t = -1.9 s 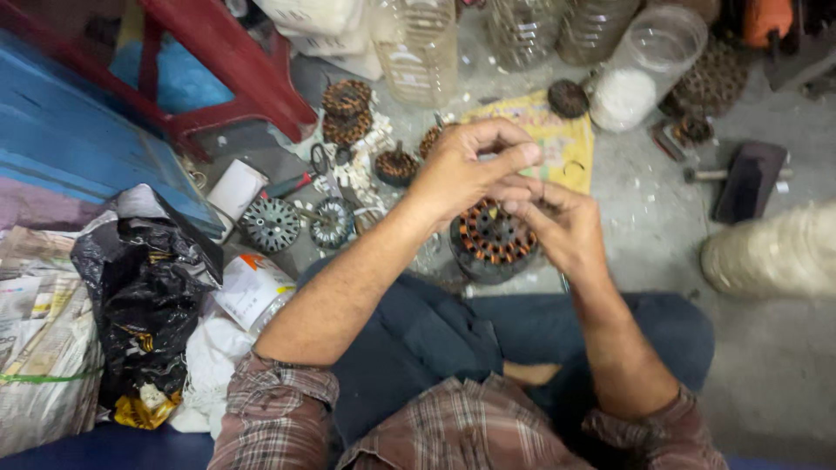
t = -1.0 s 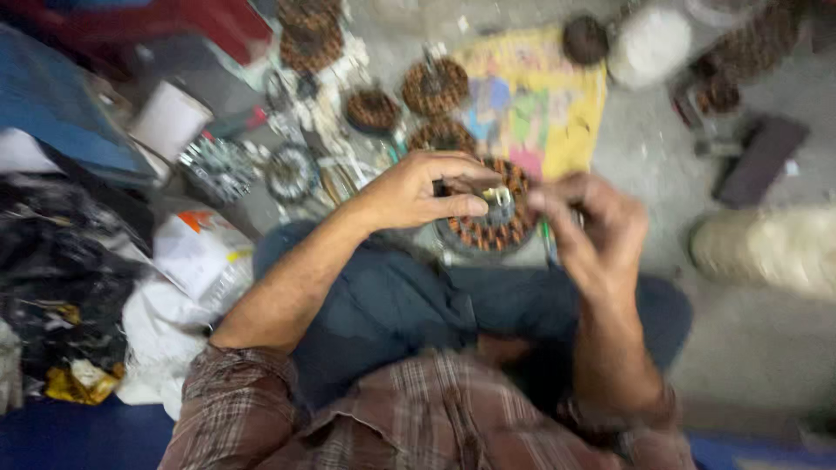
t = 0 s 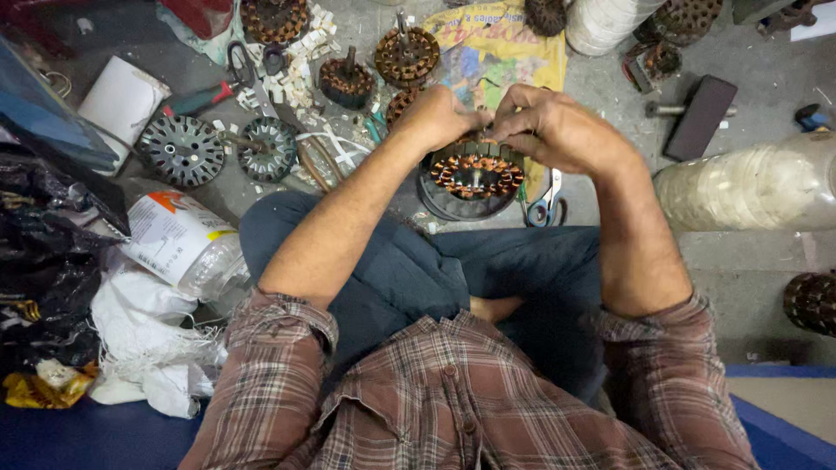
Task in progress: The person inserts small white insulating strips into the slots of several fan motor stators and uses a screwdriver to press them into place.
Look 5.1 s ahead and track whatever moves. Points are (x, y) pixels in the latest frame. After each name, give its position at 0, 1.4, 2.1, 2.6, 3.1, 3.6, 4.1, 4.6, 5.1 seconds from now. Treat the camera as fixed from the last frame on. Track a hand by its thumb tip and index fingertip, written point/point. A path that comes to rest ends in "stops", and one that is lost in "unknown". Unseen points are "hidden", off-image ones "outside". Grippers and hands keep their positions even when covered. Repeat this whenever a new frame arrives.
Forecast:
copper-wound fan stator with shaft: (477, 167) (491, 145) (491, 145) (506, 154) (505, 155) (500, 153) stops
left hand: (485, 119)/(464, 128) (480, 190)/(485, 185) (487, 216)/(483, 212) (491, 166)/(506, 154) (493, 166)/(510, 148) (495, 164)/(508, 149) (502, 157)/(511, 140) stops
right hand: (501, 150)/(485, 140) (553, 255)/(557, 252) (531, 225)/(525, 208) (544, 224)/(547, 206) (540, 238)/(545, 213) (511, 165)/(523, 153) (519, 159)/(523, 165) (518, 158)/(517, 163) (519, 159)/(516, 165)

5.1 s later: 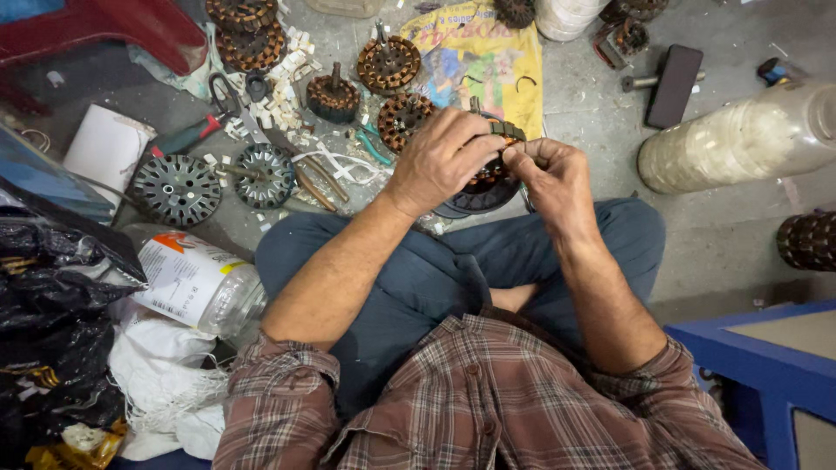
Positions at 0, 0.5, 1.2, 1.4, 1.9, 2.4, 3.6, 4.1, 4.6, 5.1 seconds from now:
left hand: (496, 154)/(500, 136) (496, 159)/(499, 145) (496, 160)/(501, 149) stops
right hand: (510, 155)/(509, 161) (512, 156)/(515, 159) (512, 156)/(521, 156) (509, 170)/(515, 161) (513, 160)/(522, 157) (510, 164)/(513, 158) (514, 162)/(522, 157) (513, 166)/(517, 160) (511, 174)/(515, 165) (515, 168)/(520, 161)

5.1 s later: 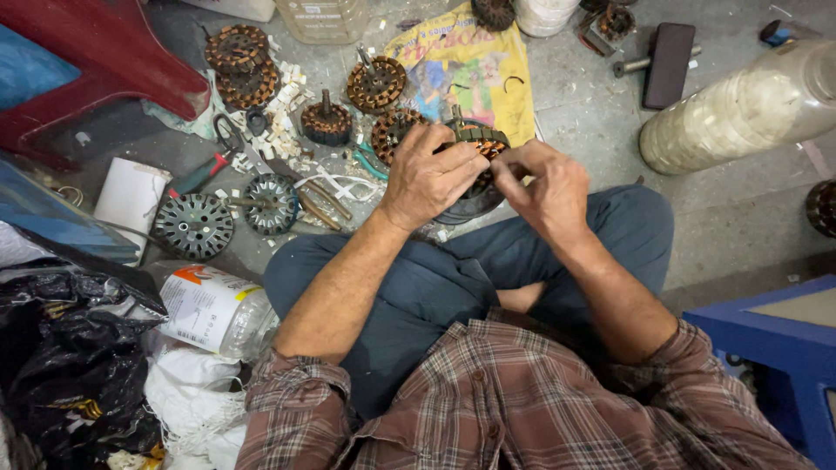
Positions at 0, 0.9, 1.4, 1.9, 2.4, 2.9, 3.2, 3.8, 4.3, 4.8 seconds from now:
left hand: (480, 174)/(482, 161) (482, 173)/(484, 160) (475, 169)/(479, 158) (478, 168)/(478, 156) (474, 164)/(475, 152) (470, 157)/(469, 148) (477, 145)/(483, 121) (471, 141)/(481, 123) (474, 137)/(480, 119) (500, 221)/(495, 209)
right hand: (497, 174)/(501, 167) (496, 176)/(502, 169) (502, 180)/(506, 172) (495, 172)/(495, 166) (502, 166)/(504, 159) (484, 114)/(488, 108) (475, 120)/(476, 115) (493, 162)/(505, 161) (483, 199)/(490, 196) (505, 254)/(509, 249)

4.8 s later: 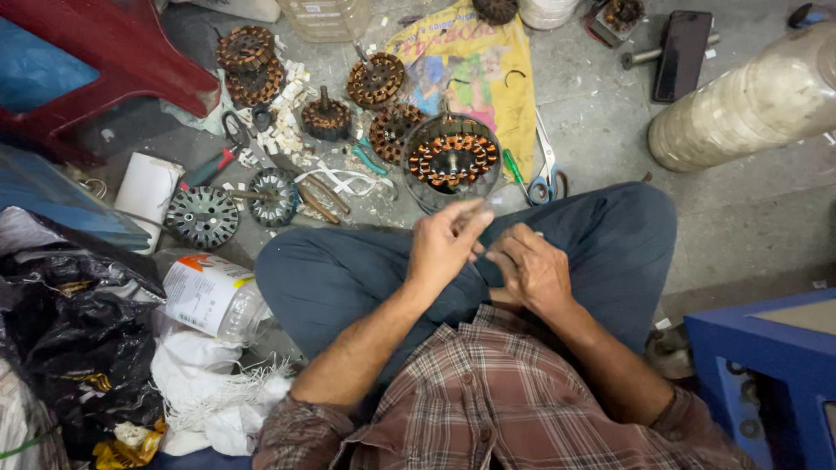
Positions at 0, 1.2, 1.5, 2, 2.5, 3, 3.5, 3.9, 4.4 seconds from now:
left hand: (486, 222)/(482, 210) (466, 193)/(468, 190) (465, 176)/(478, 161) (472, 167)/(481, 150) (469, 169)/(480, 149) (478, 156)/(478, 134) (477, 156)/(475, 137) (470, 159)/(480, 146) (475, 162)/(478, 146)
right hand: (491, 256)/(496, 251) (516, 224)/(514, 212) (520, 222)/(519, 208) (521, 231)/(521, 209) (486, 173)/(492, 159) (491, 159)/(489, 159) stops

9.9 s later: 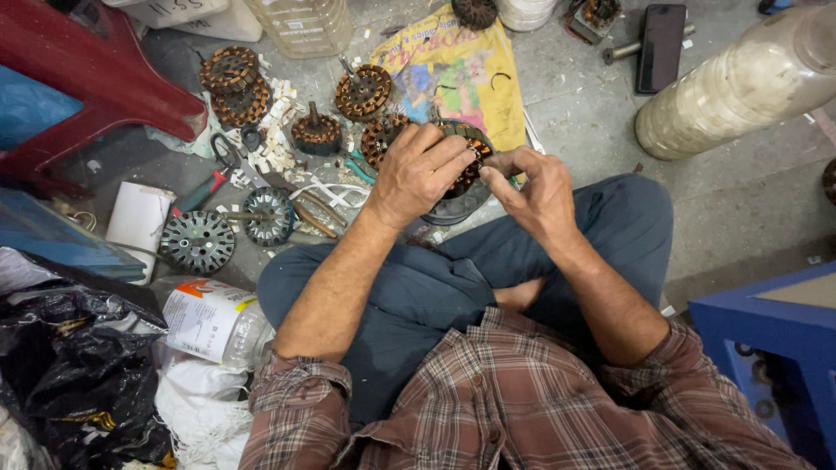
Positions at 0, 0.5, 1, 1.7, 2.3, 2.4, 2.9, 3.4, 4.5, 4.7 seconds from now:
copper-wound fan stator with shaft: (453, 158) (453, 158) (452, 157) (453, 157) (459, 157) (461, 158) (442, 163) (446, 164) (447, 190) (447, 190)
left hand: (461, 170)/(470, 153) (465, 170)/(470, 154) (465, 167)/(472, 151) (466, 171)/(469, 156) (465, 170)/(470, 152) (463, 171)/(473, 154) (387, 129)/(382, 123) (404, 168)/(392, 164) (443, 207)/(441, 147) (442, 207)/(443, 148)
right hand: (484, 173)/(493, 167) (478, 171)/(486, 168) (483, 173)/(491, 168) (492, 162)/(499, 158) (471, 123)/(479, 115) (464, 124)/(471, 117) (499, 120)/(511, 118) (509, 171)/(514, 168) (487, 195)/(518, 168) (478, 199)/(507, 173)

